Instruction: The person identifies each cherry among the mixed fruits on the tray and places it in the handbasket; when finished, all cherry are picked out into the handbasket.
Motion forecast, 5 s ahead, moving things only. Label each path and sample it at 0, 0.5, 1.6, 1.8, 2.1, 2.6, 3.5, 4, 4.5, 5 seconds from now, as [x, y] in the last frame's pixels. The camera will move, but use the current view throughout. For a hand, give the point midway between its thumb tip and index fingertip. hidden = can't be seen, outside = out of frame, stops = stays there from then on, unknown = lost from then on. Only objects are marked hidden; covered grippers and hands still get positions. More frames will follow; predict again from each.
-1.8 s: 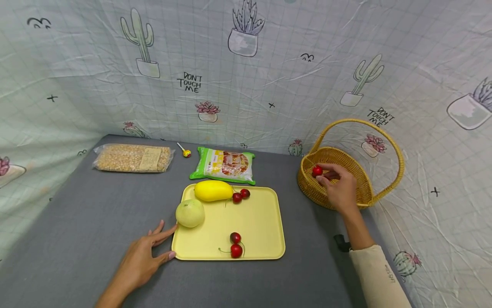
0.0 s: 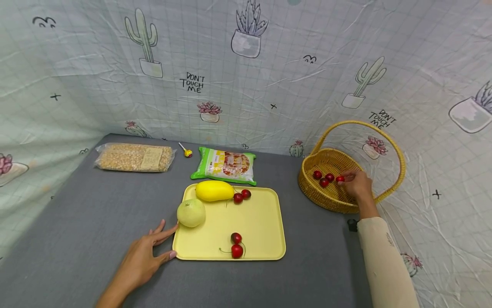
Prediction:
dark red cherry: [236, 238] [236, 238] [236, 238] [236, 238] [236, 238] [236, 238] [236, 237] [240, 232] [249, 219] [265, 207]
right hand: [340, 180] [339, 181] [324, 173] [314, 178] [294, 190] [261, 215] [231, 238] [234, 235] [244, 222] [261, 209]

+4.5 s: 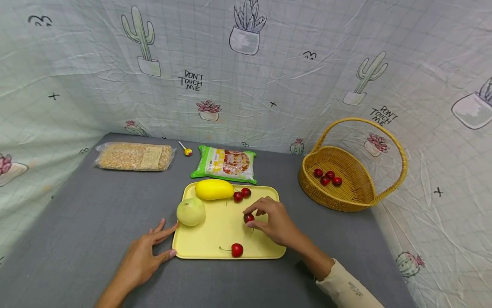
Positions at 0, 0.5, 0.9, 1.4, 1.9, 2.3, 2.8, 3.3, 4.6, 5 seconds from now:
dark red cherry: [249, 218] [265, 205] [279, 195] [295, 186] [312, 179] [325, 175] [336, 174] [338, 177] [341, 177] [342, 178]
right hand: [244, 220] [261, 207] [275, 197] [292, 188] [310, 180] [322, 175] [332, 173] [334, 178] [331, 179] [334, 172]

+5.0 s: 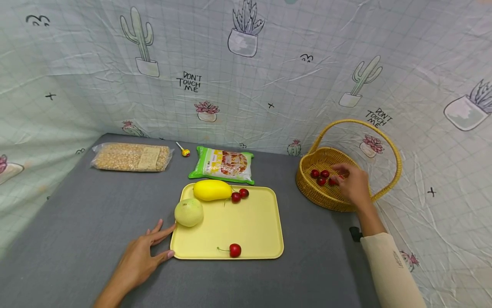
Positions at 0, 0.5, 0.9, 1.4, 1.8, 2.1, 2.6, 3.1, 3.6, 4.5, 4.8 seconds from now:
red cherry: [234, 250] [234, 250] [234, 250] [234, 250] [234, 250] [234, 250] [235, 250] [242, 240] [260, 220] [298, 187] [310, 179]
right hand: [331, 172] [316, 174] [297, 191] [269, 219] [251, 238] [238, 251] [231, 253] [238, 244] [258, 222] [296, 188] [309, 179]

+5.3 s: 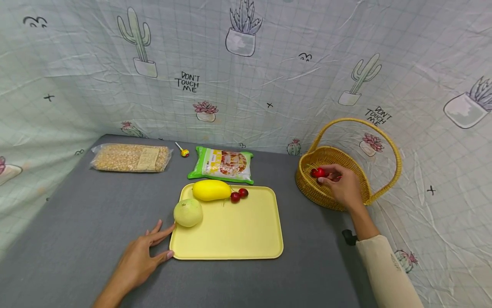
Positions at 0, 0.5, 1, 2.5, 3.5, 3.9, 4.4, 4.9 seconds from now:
red cherry: [243, 193] [243, 193] [243, 193] [243, 193] [243, 193] [243, 193] [247, 191] [256, 182]
right hand: [318, 174] [316, 177] [315, 178] [278, 175] [242, 194] [239, 196] [243, 195] [254, 184]

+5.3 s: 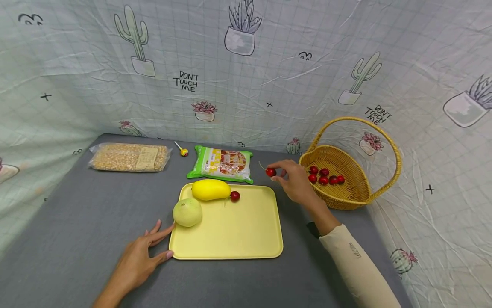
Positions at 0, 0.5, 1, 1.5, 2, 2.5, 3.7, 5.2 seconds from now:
red cherry: [271, 172] [295, 165] [319, 162] [331, 162] [333, 166] [332, 170] hidden [331, 171]
right hand: [268, 174] [293, 167] [317, 163] [330, 163] [333, 167] [332, 171] [321, 157] [239, 194]

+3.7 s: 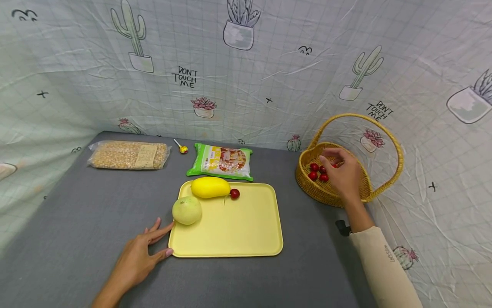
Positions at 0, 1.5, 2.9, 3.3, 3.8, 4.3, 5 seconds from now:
red cherry: [234, 193] [234, 193] [242, 195] [256, 187] [272, 177] [289, 167] [323, 164]
right hand: [321, 154] [239, 192] [238, 197] [251, 189] [268, 179] [287, 169] [320, 165]

